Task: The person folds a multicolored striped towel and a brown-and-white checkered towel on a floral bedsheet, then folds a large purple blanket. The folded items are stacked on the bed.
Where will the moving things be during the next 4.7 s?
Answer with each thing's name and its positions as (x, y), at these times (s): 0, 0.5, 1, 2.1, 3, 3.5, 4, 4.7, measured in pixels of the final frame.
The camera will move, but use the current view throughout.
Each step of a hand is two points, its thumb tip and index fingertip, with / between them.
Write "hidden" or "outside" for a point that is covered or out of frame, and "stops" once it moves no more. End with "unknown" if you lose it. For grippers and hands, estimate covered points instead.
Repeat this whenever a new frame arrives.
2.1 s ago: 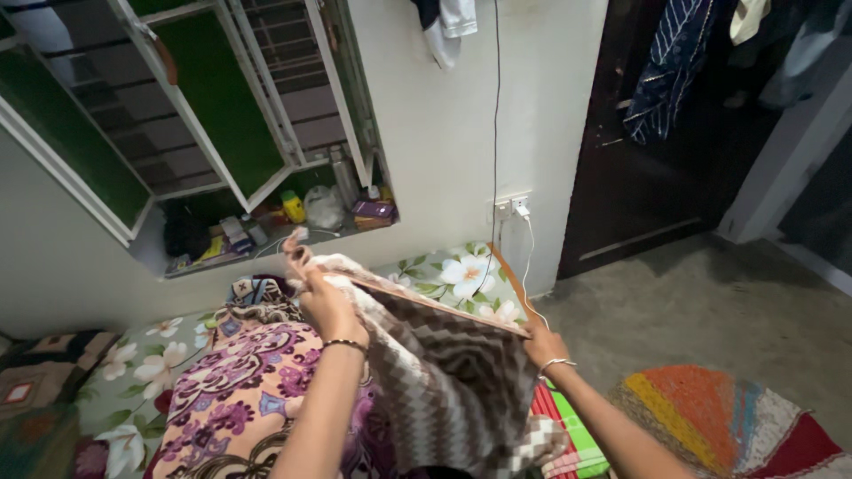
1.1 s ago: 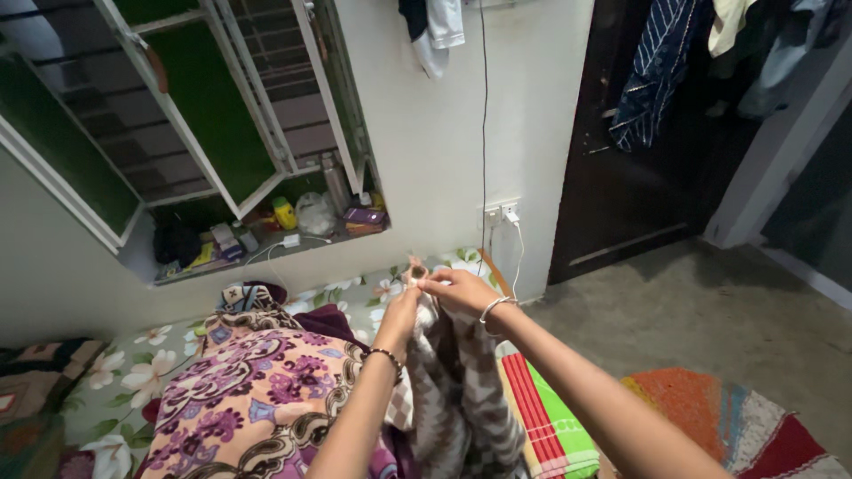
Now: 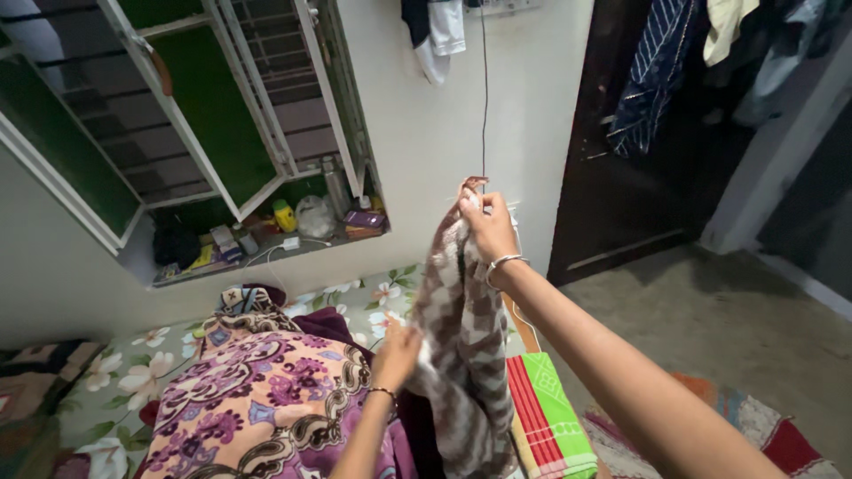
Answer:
brown-and-white checkered towel: (463, 343) (444, 381) (448, 359) (446, 367) (444, 375) (446, 380) (444, 373) (446, 388)
left hand: (420, 333)/(416, 328) (429, 260)/(423, 258) (403, 296)/(400, 295) (405, 261)/(397, 275) (424, 271)/(412, 245) (423, 275)/(422, 255) (410, 265)/(392, 251) (418, 278)/(415, 243)
right hand: (465, 203)/(475, 207) (425, 271)/(414, 251) (447, 239)/(447, 232) (438, 258)/(430, 237) (439, 270)/(419, 241) (427, 267)/(408, 242) (438, 250)/(444, 258) (425, 270)/(426, 262)

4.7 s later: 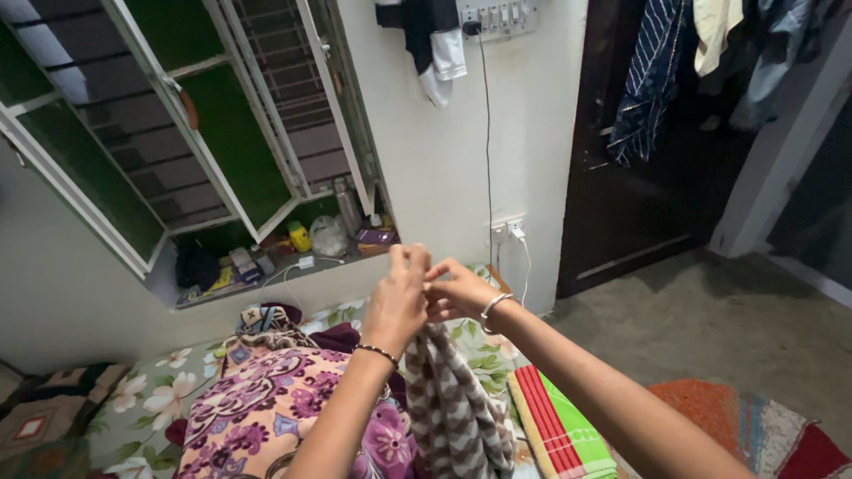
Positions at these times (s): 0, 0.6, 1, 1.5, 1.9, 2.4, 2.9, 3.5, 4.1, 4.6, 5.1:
brown-and-white checkered towel: (454, 402) (454, 397) (454, 389) (454, 376) (435, 367) (444, 378) (459, 342) (436, 329) (477, 358) (489, 387) (477, 371)
left hand: (424, 294)/(420, 261) (419, 281)/(399, 265) (418, 278)/(410, 263) (396, 239)/(400, 246) (373, 222)/(388, 226) (447, 278)/(432, 264) (418, 211)/(413, 210) (351, 210)/(353, 219) (385, 245)/(391, 250) (429, 264)/(416, 271) (454, 256)/(450, 244)
right hand: (431, 288)/(432, 280) (425, 289)/(428, 283) (424, 283)/(432, 282) (420, 255)/(421, 254) (436, 316)/(433, 312) (449, 267)/(449, 267) (492, 317)/(494, 310) (565, 322)/(558, 316) (531, 240)/(533, 232) (490, 260)/(493, 242) (471, 241)/(467, 240)

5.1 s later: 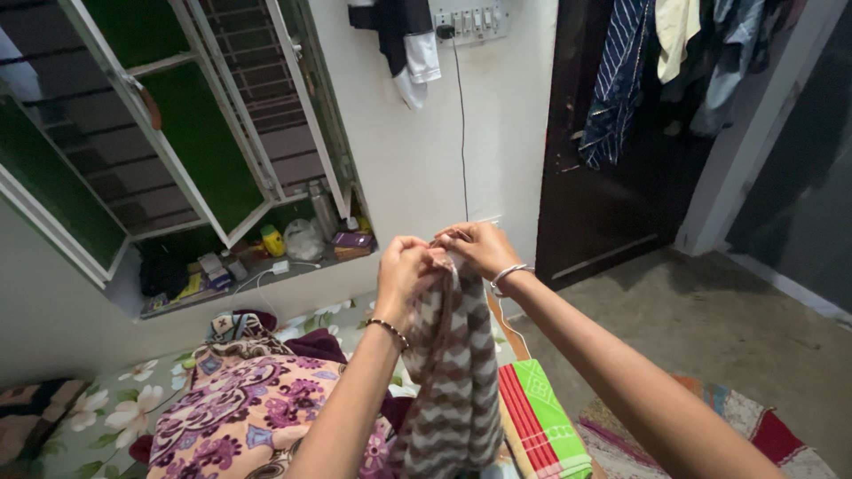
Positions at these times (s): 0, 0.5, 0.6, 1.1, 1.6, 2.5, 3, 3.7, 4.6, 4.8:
brown-and-white checkered towel: (453, 373) (460, 362) (461, 363) (454, 338) (450, 314) (445, 327) (466, 297) (500, 391) (537, 447) (538, 447)
left hand: (427, 257)/(423, 245) (432, 250)/(413, 242) (434, 252)/(415, 250) (412, 347)/(387, 348) (340, 272)/(343, 263) (336, 246)/(343, 227) (363, 247)/(361, 206) (407, 364)/(407, 353) (456, 429)/(457, 424) (457, 424)/(458, 418)
right hand: (444, 241)/(440, 241) (441, 269)/(421, 242) (442, 263)/(425, 241) (480, 212)/(461, 191) (520, 204)/(505, 186) (540, 211)/(531, 198) (571, 214)/(564, 201) (607, 328)/(605, 336) (580, 374)/(584, 379) (573, 372)/(577, 373)

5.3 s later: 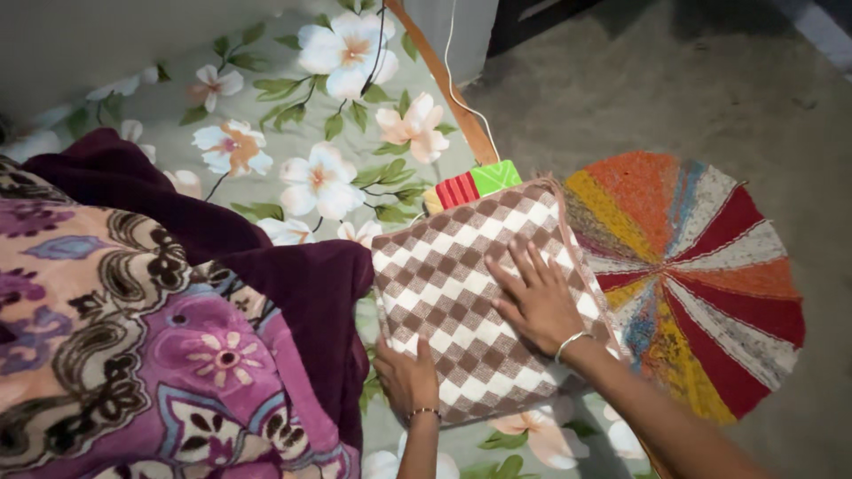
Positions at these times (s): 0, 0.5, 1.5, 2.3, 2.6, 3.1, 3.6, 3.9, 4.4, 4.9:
brown-and-white checkered towel: (482, 303) (485, 302) (470, 247) (471, 241) (465, 245) (475, 234) (510, 235) (506, 240) (499, 252) (499, 252)
left hand: (423, 340)/(379, 339) (428, 371)/(396, 383) (347, 261)/(350, 254) (475, 248)/(466, 212) (447, 289)/(396, 280) (414, 264)/(410, 257) (454, 188)/(438, 181) (462, 203)/(405, 190) (503, 222)/(493, 184) (502, 224)/(493, 185)
right hand: (496, 301)/(492, 258) (530, 389)/(512, 331) (554, 200)/(558, 185) (477, 240)/(469, 200) (514, 214)/(519, 175) (548, 209)/(598, 170) (556, 331)/(607, 323) (553, 333)/(613, 330) (514, 243)/(523, 203) (511, 242)/(516, 204)

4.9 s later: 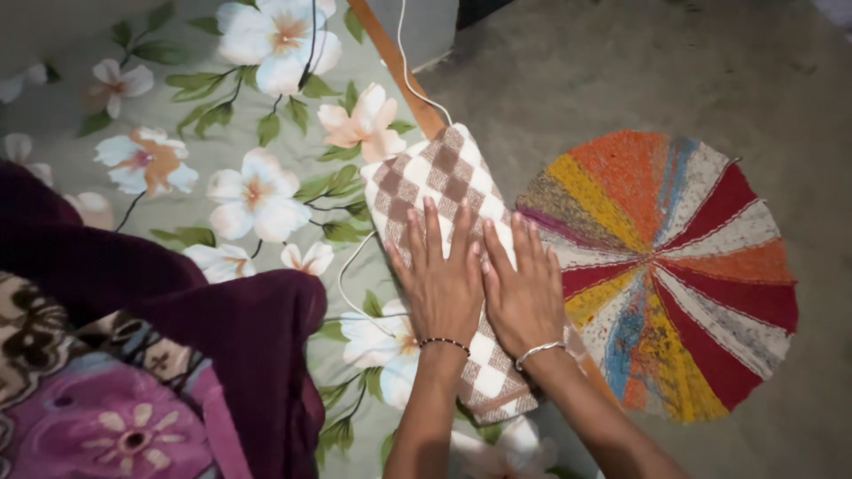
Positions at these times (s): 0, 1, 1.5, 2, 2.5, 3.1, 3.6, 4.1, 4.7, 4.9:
purple floral blanket: (133, 357) (133, 357) (133, 357) (133, 357) outside outside outside outside outside outside
left hand: (473, 247)/(460, 202) (470, 251)/(450, 209) (411, 300)/(374, 246) outside outside outside outside unknown
right hand: (486, 266)/(490, 221) (481, 259)/(485, 214) (437, 284)/(450, 225) outside/(97, 383) outside outside unknown

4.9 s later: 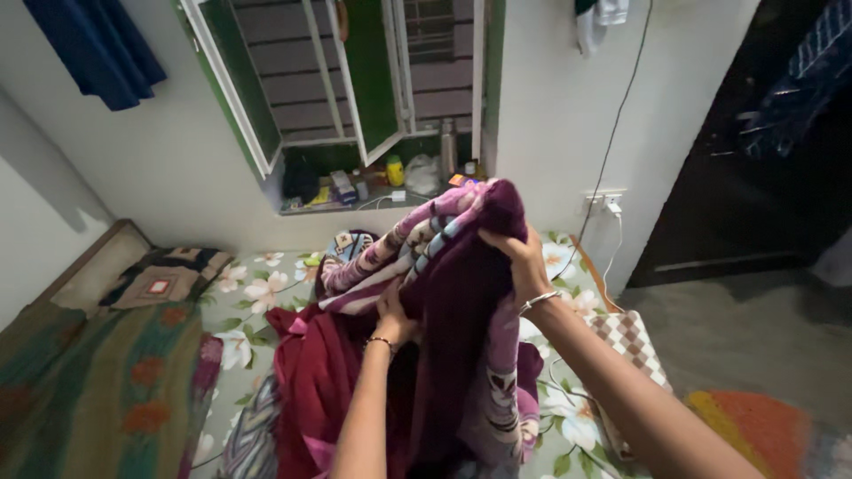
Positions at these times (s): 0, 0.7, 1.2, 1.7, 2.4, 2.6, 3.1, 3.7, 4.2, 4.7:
purple floral blanket: (459, 313) (489, 315) (473, 310) (456, 310) (441, 326) (441, 326) (441, 326) (441, 326) (441, 326) (441, 313)
red and pink clothes bundle: (319, 389) (319, 389) (319, 389) (319, 389) (351, 364) (325, 359) (212, 315) (279, 381) (289, 370) (291, 375)
left hand: (418, 314)/(395, 274) (475, 184)/(473, 169) (440, 295)/(427, 283) (445, 362)/(406, 331) (356, 398)/(341, 398) (300, 365)/(289, 366) (159, 285)/(135, 283) (286, 391)/(273, 365) (353, 405)/(349, 377) (404, 357)/(398, 318)
right hand: (488, 235)/(485, 220) (474, 245)/(488, 212) (479, 236)/(491, 232) (474, 286)/(513, 264) (412, 412)/(459, 380) (361, 388)/(375, 377) (262, 287)/(243, 292) (343, 397)/(354, 387) (443, 360)/(453, 373) (444, 318)/(439, 321)

